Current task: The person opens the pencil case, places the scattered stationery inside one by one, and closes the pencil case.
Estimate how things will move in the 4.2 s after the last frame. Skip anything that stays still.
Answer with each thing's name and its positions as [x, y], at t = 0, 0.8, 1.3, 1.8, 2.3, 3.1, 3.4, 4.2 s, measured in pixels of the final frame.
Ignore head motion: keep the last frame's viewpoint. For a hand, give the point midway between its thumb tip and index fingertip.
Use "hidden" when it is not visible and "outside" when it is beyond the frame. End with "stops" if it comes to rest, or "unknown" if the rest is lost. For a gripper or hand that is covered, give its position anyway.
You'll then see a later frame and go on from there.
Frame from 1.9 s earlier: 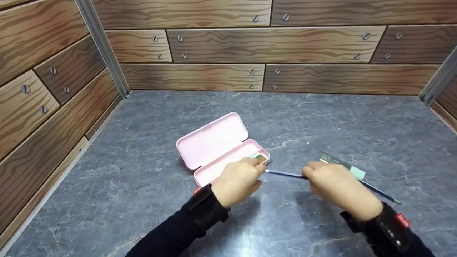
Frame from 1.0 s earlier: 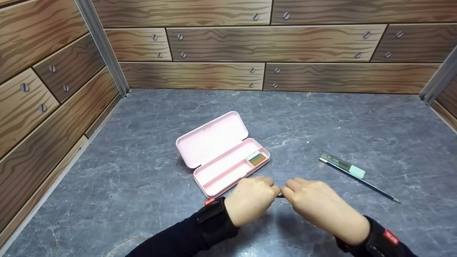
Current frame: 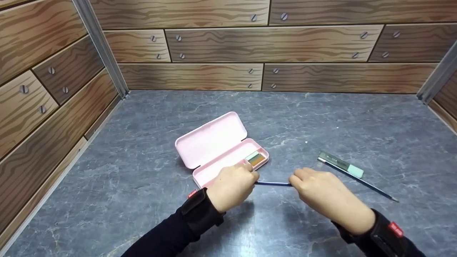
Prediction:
blue pencil: [270, 183] [255, 170] [231, 148] [223, 150] [222, 161] [223, 155] stops
left hand: [258, 184] [252, 172] [235, 157] [228, 159] [227, 166] [228, 170] [230, 169] [233, 177]
right hand: [305, 186] [300, 175] [295, 168] [267, 168] [260, 176] [261, 178] [262, 174] [301, 172]

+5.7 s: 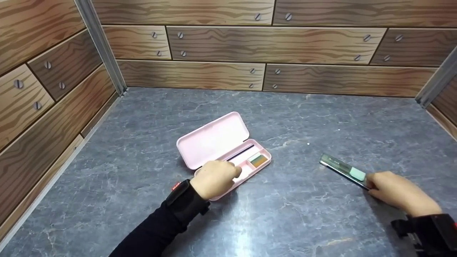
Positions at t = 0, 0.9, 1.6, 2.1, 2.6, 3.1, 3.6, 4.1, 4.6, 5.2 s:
dark blue pencil with white end: [358, 183] [339, 177] [282, 167] [275, 167] [248, 149] [234, 148] [231, 156] [234, 157] [233, 164] [234, 164]
left hand: [237, 182] [242, 177] [270, 167] [266, 169] [249, 155] [234, 155] [232, 161] [232, 171] [229, 174] [234, 172]
right hand: [372, 193] [354, 181] [299, 168] [290, 165] [270, 178] [258, 186] [255, 189] [256, 189] [255, 189] [257, 185]

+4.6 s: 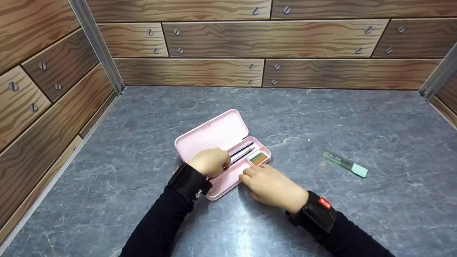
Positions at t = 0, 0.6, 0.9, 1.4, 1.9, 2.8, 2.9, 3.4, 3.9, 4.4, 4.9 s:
green pencil lead case: [345, 163] [345, 163] [345, 163] [345, 163] [345, 163] [345, 164] [345, 164] [342, 164] [317, 164] [282, 164] [272, 172]
left hand: [229, 173] [233, 171] [236, 170] [229, 175] [226, 175] [228, 177] [228, 177] [230, 177] [236, 174] [262, 169] [268, 174]
right hand: [255, 187] [256, 184] [265, 178] [302, 170] [352, 170] [360, 178] [361, 178] [360, 175] [336, 172] [304, 169] [289, 173]

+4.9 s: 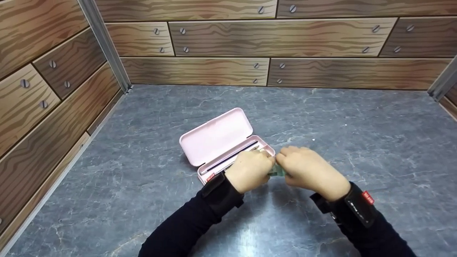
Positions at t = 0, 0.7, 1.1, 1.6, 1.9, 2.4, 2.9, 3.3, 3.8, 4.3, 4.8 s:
green pencil lead case: [276, 171] [264, 159] [255, 160] [244, 169] [243, 170] [243, 172] [243, 172] [246, 171] [239, 179] stops
left hand: [272, 172] [261, 169] [252, 171] [239, 178] [238, 178] [239, 177] [239, 178] [239, 178] [237, 176] [216, 138] [200, 139]
right hand: [293, 172] [273, 156] [272, 152] [276, 155] [276, 156] [275, 158] [277, 160] stops

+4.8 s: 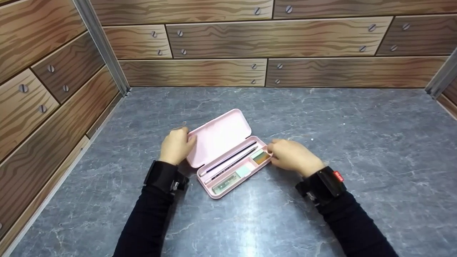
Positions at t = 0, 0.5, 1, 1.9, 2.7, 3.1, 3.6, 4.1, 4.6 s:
pink pencil case: [226, 152] [226, 152] [248, 159] [266, 176] stops
left hand: [199, 140] [203, 137] [229, 142] [251, 179] [248, 191] [252, 184] [257, 184] stops
right hand: [277, 161] [275, 152] [271, 137] [294, 176] [300, 187] [301, 188] [297, 189] [295, 192] [295, 188]

